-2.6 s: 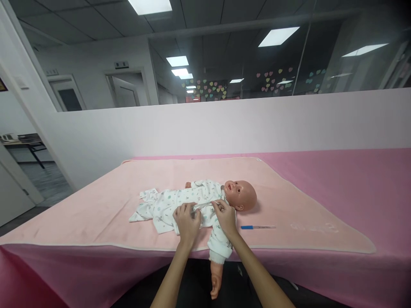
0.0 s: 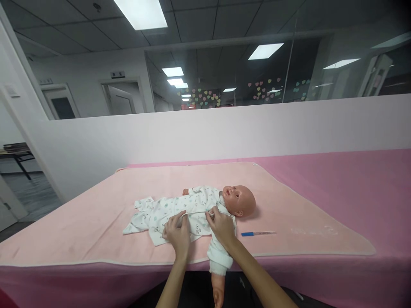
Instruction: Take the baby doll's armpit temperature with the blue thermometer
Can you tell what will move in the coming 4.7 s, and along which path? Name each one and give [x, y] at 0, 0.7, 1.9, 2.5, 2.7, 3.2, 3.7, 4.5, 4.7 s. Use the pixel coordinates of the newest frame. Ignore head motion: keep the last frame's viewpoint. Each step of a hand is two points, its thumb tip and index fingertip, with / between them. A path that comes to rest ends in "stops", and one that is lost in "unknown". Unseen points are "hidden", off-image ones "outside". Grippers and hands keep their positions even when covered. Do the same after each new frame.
left hand: [185, 215]/[187, 211] [213, 203]/[216, 201] [202, 176]/[206, 176] [205, 175]/[208, 175] [204, 180]/[207, 175] [175, 205]/[179, 208] [201, 185]/[198, 191] [197, 186]/[193, 193] [196, 186]/[193, 193]
right hand: [208, 211]/[211, 215] [268, 229]/[263, 228] unknown

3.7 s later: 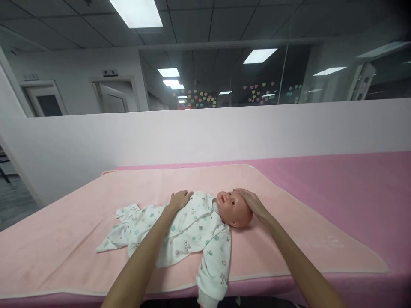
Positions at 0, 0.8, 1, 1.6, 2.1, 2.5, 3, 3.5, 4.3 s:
left hand: [193, 192]/[190, 198] [188, 193]/[185, 201] [188, 194]/[185, 201] [187, 194]/[184, 201] [187, 194]/[184, 200] [187, 194]/[185, 199] [195, 196]/[196, 189] unknown
right hand: [238, 190]/[233, 191] [245, 190]/[235, 196] [244, 191]/[235, 196] [244, 192]/[236, 196] [244, 192]/[237, 193] [245, 192]/[237, 192] [246, 192]/[240, 195] [202, 205]/[201, 209] [259, 225]/[251, 223]

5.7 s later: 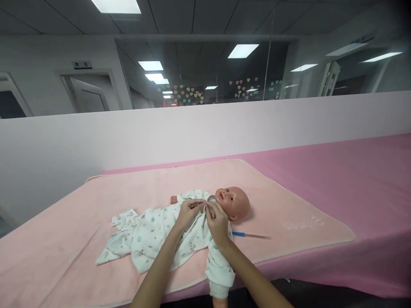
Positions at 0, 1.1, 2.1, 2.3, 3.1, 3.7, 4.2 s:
left hand: [205, 205]/[207, 202] [205, 207]/[206, 205] [204, 203]/[206, 207] [203, 204]/[206, 206] [204, 206]/[206, 211] [195, 222]/[196, 214] [189, 221]/[190, 215]
right hand: [209, 207]/[203, 203] [209, 208]/[204, 204] [211, 208]/[208, 205] [211, 208]/[208, 207] [212, 208]/[206, 208] [204, 216]/[198, 209] [196, 220]/[196, 219]

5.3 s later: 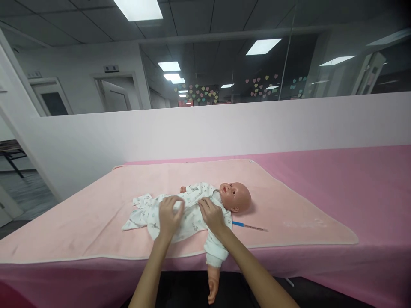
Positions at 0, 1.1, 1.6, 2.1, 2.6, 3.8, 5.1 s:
left hand: [181, 203]/[183, 204] [197, 209]/[199, 205] [196, 208]/[197, 203] [194, 209]/[195, 207] [195, 207]/[196, 204] [197, 207]/[198, 204] [198, 209]/[198, 207]

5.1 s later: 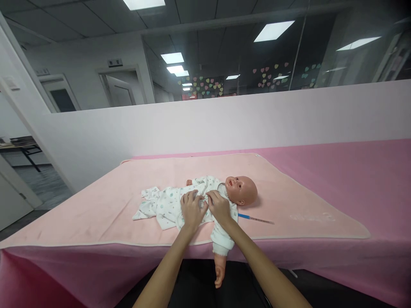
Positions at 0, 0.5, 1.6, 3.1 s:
left hand: [204, 201]/[204, 199] [193, 205]/[195, 202] [192, 207]/[191, 203] [186, 216]/[190, 206]
right hand: [211, 197]/[206, 195] [213, 197]/[206, 194] [195, 203]/[193, 203] [194, 204]/[192, 205]

